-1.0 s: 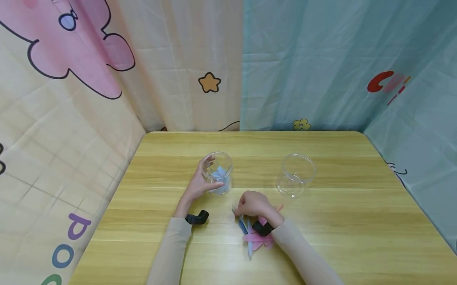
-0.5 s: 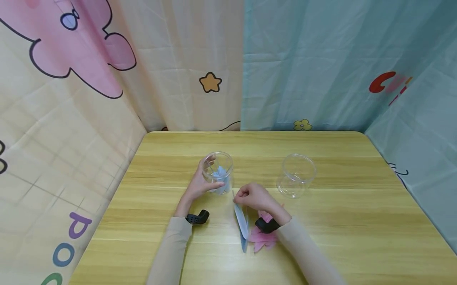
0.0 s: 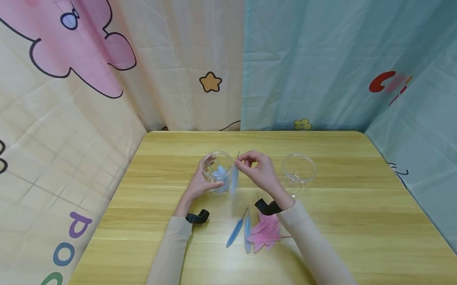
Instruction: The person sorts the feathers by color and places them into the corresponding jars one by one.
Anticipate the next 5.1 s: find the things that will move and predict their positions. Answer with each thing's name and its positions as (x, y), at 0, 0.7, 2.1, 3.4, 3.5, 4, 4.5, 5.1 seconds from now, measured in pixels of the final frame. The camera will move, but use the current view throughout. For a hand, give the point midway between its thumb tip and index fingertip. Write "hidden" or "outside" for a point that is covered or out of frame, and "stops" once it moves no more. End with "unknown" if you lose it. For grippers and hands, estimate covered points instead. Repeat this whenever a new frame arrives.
pale blue feather: (234, 177) (221, 167) hidden hidden hidden hidden hidden hidden
darker blue feather: (236, 231) (236, 231) (236, 231) (245, 228) (244, 226) (236, 181) (221, 161) hidden
right hand: (235, 163) (221, 155) (246, 216) (238, 216) (238, 211) (239, 168) (225, 150) (225, 167)

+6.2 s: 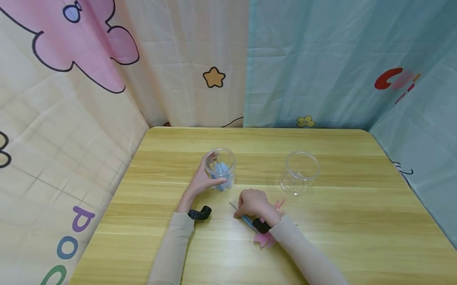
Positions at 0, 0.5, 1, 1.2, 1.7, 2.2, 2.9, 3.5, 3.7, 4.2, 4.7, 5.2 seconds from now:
light blue feather: (247, 220) (246, 220) (245, 221) (240, 213) (231, 157) hidden hidden hidden hidden hidden hidden hidden
right hand: (236, 216) (236, 217) (236, 209) (233, 197) (234, 147) (230, 153) (291, 143) (311, 157) (309, 164) (303, 171) stops

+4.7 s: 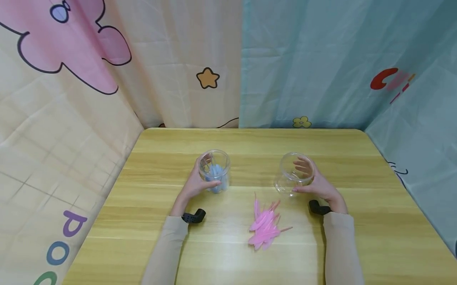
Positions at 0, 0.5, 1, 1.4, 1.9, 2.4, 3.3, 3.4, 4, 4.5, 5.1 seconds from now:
pink feather: hidden hidden hidden (259, 222) (259, 222) (258, 221) (267, 203) (278, 187) (295, 164) (291, 180) (291, 180)
left hand: (212, 168) (210, 166) (207, 165) (228, 169) (273, 206) (271, 212) (281, 190) (289, 176) (304, 151) (287, 164) (275, 211)

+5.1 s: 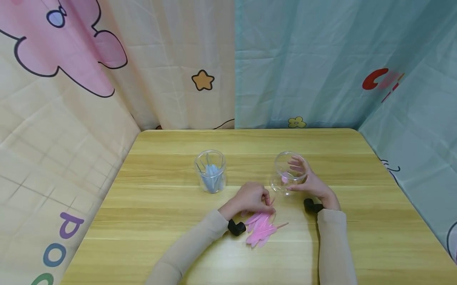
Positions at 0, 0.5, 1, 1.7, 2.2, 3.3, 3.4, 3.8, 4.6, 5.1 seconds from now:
pink feather: (256, 218) (255, 213) (274, 177) (286, 171) (285, 176) (285, 176) (285, 176) (285, 176) hidden hidden
pink feather: (248, 207) (248, 207) (248, 207) (248, 207) (248, 207) hidden hidden (254, 191) (291, 162) (283, 181)
left hand: (270, 210) (270, 207) (285, 164) (292, 152) (271, 170) (256, 199) (256, 199) (267, 183) (295, 149) (275, 159)

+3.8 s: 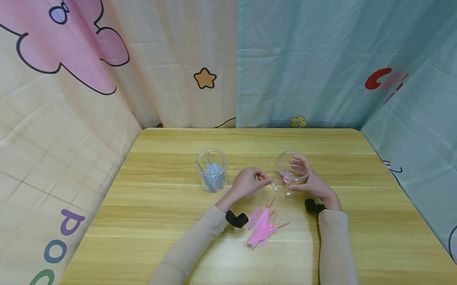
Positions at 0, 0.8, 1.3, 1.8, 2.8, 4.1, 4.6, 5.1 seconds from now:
pink feather: (256, 190) (293, 162) (285, 180) (285, 180) (285, 180) hidden hidden hidden
pink feather: hidden hidden hidden hidden (259, 228) (279, 182) (291, 160) (283, 178)
left hand: (268, 183) (297, 148) (277, 158) (273, 203) (271, 217) (281, 163) (292, 143) (275, 162)

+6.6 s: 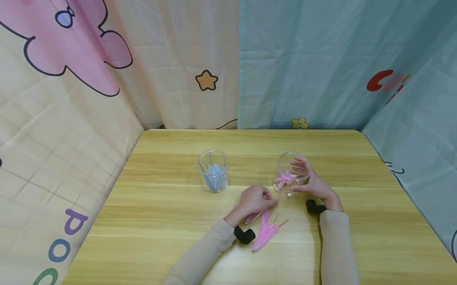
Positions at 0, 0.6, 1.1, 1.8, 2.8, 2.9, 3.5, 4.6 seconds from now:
pink feather: (258, 216) (271, 191) (289, 164) (283, 180) stops
pink feather: (265, 222) (265, 222) (265, 222) (265, 222) (265, 222) (265, 221) (254, 223) (271, 207)
left hand: (274, 204) (285, 172) (298, 142) (298, 152) (265, 207) (265, 210) (263, 209) (275, 188)

